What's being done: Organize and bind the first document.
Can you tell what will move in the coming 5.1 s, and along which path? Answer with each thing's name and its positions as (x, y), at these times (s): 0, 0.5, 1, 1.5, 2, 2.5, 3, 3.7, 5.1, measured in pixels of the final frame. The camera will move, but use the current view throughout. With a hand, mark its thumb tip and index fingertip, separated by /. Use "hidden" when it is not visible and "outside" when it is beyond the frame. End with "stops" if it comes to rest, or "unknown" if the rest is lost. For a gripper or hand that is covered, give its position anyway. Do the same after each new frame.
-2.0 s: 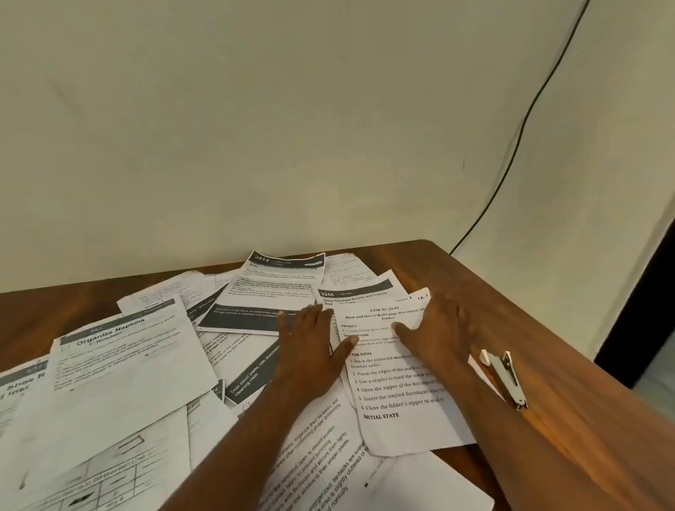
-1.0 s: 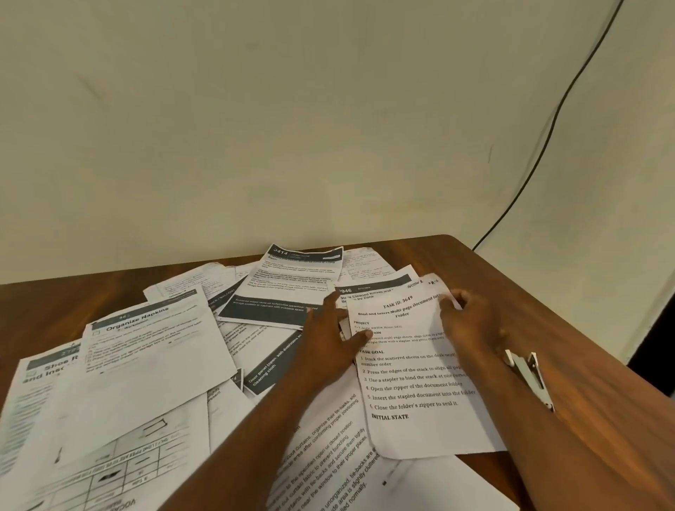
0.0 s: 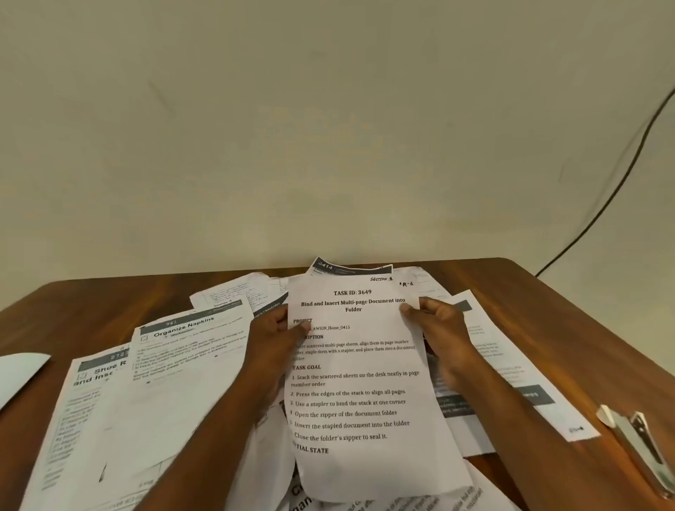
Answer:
white task instruction sheet 3649: (364, 379) (362, 385) (355, 388) (352, 388) (350, 389) (352, 387) (350, 387) (351, 385) (359, 385)
knives and cutting boards sheet 2946: (506, 374) (506, 374) (506, 374) (506, 374) (506, 370) (523, 403) (519, 398) (578, 355) (358, 281)
left hand: (311, 330)/(311, 310) (313, 335)/(310, 320) (312, 334)/(310, 328) (315, 335)/(312, 326) (313, 335)/(310, 325) (311, 336)/(309, 324) (311, 337)/(309, 323) (311, 335)/(309, 329) (311, 335)/(310, 319)
right hand: (400, 307)/(397, 302) (398, 314)/(394, 305) (385, 320)/(384, 314) (475, 310)/(490, 307) (465, 350)/(478, 325) (463, 356)/(476, 323) (454, 346)/(463, 329) (491, 285)/(480, 293) (402, 282)/(393, 281)

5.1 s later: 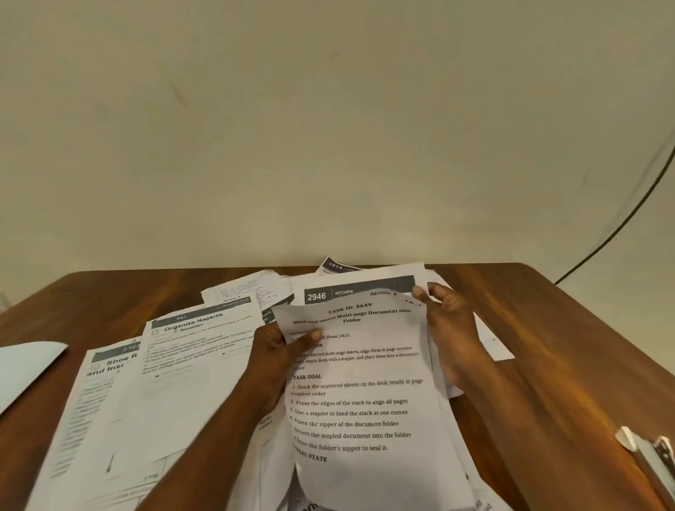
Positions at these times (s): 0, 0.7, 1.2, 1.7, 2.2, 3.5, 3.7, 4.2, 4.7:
white task instruction sheet 3649: (365, 390) (358, 376) (352, 353) (282, 308) (280, 359) (253, 388) (254, 390) (251, 389) (258, 396)
Curtain Tie-back Organization sheet: outside outside outside outside outside (395, 480) (400, 477) (412, 480) (406, 471)
left hand: (318, 337)/(318, 320) (320, 329)/(267, 289) (306, 319)/(303, 308) (238, 293)/(236, 278) (247, 326)/(251, 311) (228, 352)/(233, 336) (228, 352)/(233, 335) (230, 352)/(234, 335) (235, 357)/(238, 337)
right hand: (412, 286)/(403, 285) (380, 325)/(382, 321) (402, 287)/(387, 298) (377, 280)/(355, 305) (344, 350)/(342, 341) (418, 399)/(413, 370) (420, 394)/(416, 368) (423, 387)/(415, 363) (420, 393)/(415, 367)

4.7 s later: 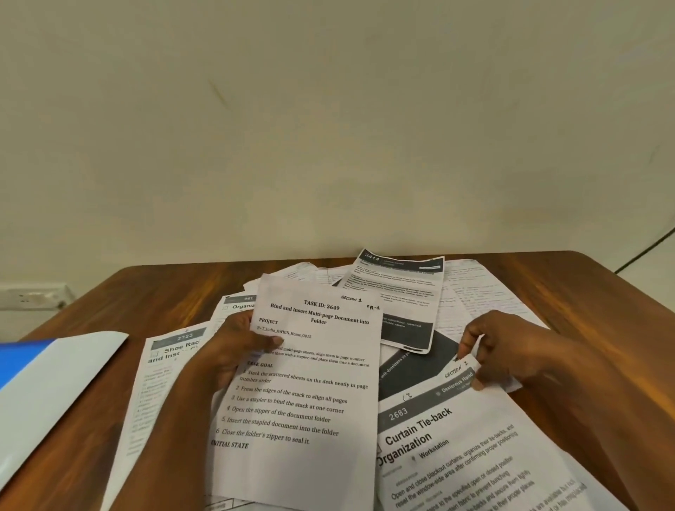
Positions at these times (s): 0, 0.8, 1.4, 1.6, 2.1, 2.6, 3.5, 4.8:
white task instruction sheet 3649: (306, 387) (355, 404) (358, 403) (372, 396) (502, 398) (517, 393) (461, 363) (297, 387)
knives and cutting boards sheet 2946: hidden (398, 292) (400, 296) (408, 293) (488, 291) (502, 305) (617, 405) (617, 405)
Curtain Tie-back Organization sheet: (475, 469) (515, 464) (515, 464) (515, 464) (515, 464) (515, 464) (515, 464) (492, 506)
left hand: (283, 348)/(284, 329) (328, 360)/(339, 322) (331, 359)/(341, 323) (339, 354)/(346, 321) (383, 380)/(394, 349) (369, 364)/(374, 337) (395, 331)/(376, 315) (269, 327)/(275, 315)
right hand: (473, 388)/(465, 362) (426, 356)/(431, 324) (431, 354)/(436, 320) (438, 332)/(446, 315) (524, 302)/(522, 297) (546, 316)/(551, 317) (484, 262)/(487, 259) (487, 370)/(464, 354)

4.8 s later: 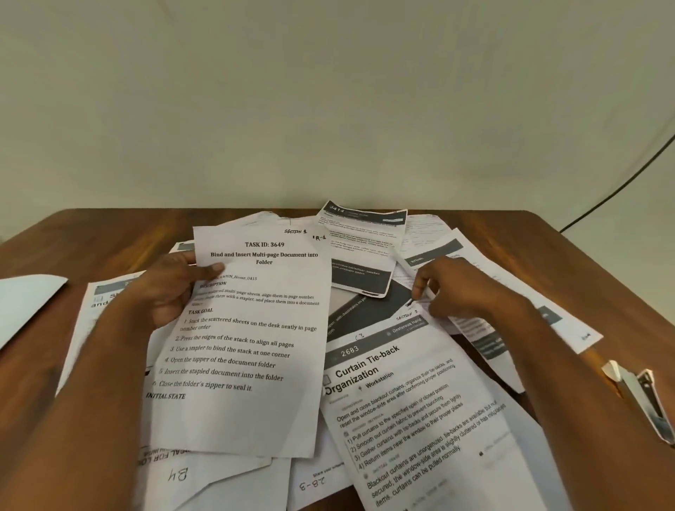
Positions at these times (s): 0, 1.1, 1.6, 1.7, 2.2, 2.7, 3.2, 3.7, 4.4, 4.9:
white task instruction sheet 3649: (253, 330) (268, 337) (319, 334) (329, 336) (353, 322) (363, 316) (373, 313) (388, 298) (383, 303) (379, 306)
Curtain Tie-back Organization sheet: (422, 421) (440, 346) (440, 323) (439, 323) (433, 329) hidden hidden hidden hidden hidden
Organize Napkins sheet: (182, 248) (182, 248) (182, 248) (182, 248) (182, 248) (182, 248) (182, 248) (182, 248) (190, 284) (221, 280)
left hand: (223, 271)/(232, 261) (249, 271)/(255, 265) (289, 266)/(294, 256) (299, 266)/(302, 257) (310, 259)/(313, 251) (316, 258)/(302, 239) (333, 281)/(332, 262) (293, 249)/(279, 237) (201, 271)/(166, 260) (203, 254)/(206, 253)
right hand: (434, 313)/(415, 299) (441, 256)/(438, 252) (434, 218)/(424, 223) (432, 216)/(420, 221) (429, 213)/(406, 222) (389, 259)/(391, 255) (397, 260)/(397, 255) (394, 257)/(409, 251) unknown

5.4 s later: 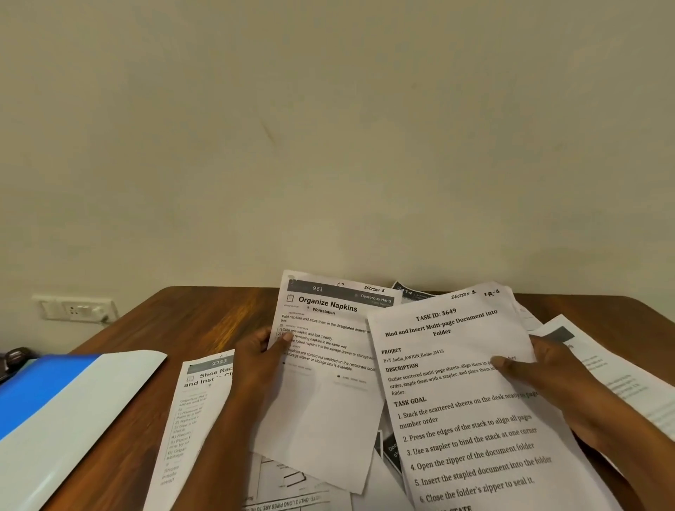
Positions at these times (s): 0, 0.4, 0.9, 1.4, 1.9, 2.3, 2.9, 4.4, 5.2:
white task instruction sheet 3649: (475, 413) (455, 410) (456, 408) (510, 399) (460, 382) (385, 401) (284, 384) (282, 382) (265, 374)
Curtain Tie-back Organization sheet: hidden hidden hidden hidden (488, 510) outside (319, 485) (323, 480) (308, 464)
Organize Napkins sheet: (327, 377) (339, 379) (347, 372) (277, 396) (324, 362) stops
dark-banded sheet 3414: (411, 292) (411, 292) (411, 292) (411, 292) (411, 292) (411, 292) (423, 338) (437, 360) (466, 352)
dark-banded sheet 2747: hidden hidden hidden (412, 423) (412, 423) (412, 423) (412, 423) (412, 423) (389, 380)
left hand: (291, 338)/(293, 332) (325, 337)/(329, 330) (339, 335)/(342, 325) (239, 354)/(240, 341) (339, 305)/(334, 328) (354, 367)/(356, 350) (260, 368)/(265, 353) (251, 368)/(255, 357) (235, 364)/(238, 352)
right hand: (490, 363)/(487, 347) (472, 362)/(472, 344) (478, 357)/(476, 341) (535, 361)/(522, 338) (494, 354)/(488, 332) (457, 352)/(447, 355) (436, 417)/(447, 366) (419, 466)/(438, 423) (400, 445)/(401, 395)

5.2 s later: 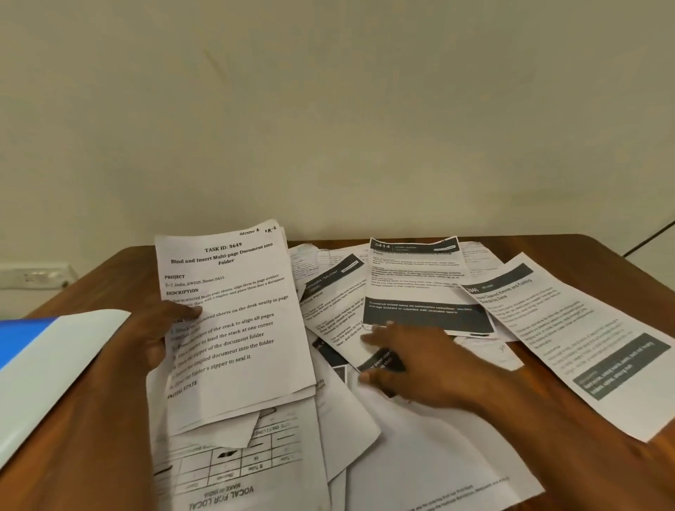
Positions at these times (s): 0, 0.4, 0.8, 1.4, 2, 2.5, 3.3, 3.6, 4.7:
white task instruction sheet 3649: (232, 323) (225, 337) (202, 377) (206, 376) (211, 371) (203, 373) (207, 377) (206, 379) (202, 383)
Curtain Tie-back Organization sheet: (280, 401) (262, 433) (240, 471) (248, 472) (246, 470) (245, 467) (241, 473) stops
Organize Napkins sheet: (289, 308) (289, 308) (289, 308) (289, 308) (289, 308) (317, 356) (328, 356) (351, 364) (347, 366)
dark-banded sheet 3414: (422, 287) (434, 284) (456, 279) stops
dark-banded sheet 2747: (346, 316) (373, 300) (398, 297) (412, 288) (396, 283) stops
Vocal for Local diagram sheet: (243, 458) (243, 458) (243, 458) (243, 458) (243, 458) (336, 453) (386, 438) (447, 421) (447, 438)
white printed sheet with folded corner: (343, 421) (343, 421) (343, 421) (343, 421) (339, 405) (444, 392) (472, 412) hidden hidden
left hand: (200, 316)/(202, 304) (191, 325)/(193, 309) (177, 359)/(174, 343) (183, 361)/(182, 341) (178, 363)/(180, 336) (173, 361)/(173, 336) stops
right hand: (360, 375)/(364, 333) (374, 367)/(388, 337) (394, 357)/(414, 331) (407, 339)/(419, 320) (330, 397)/(335, 349) (441, 364)/(432, 332) (384, 378)/(391, 332) (442, 378)/(443, 331) (387, 378)/(396, 357)

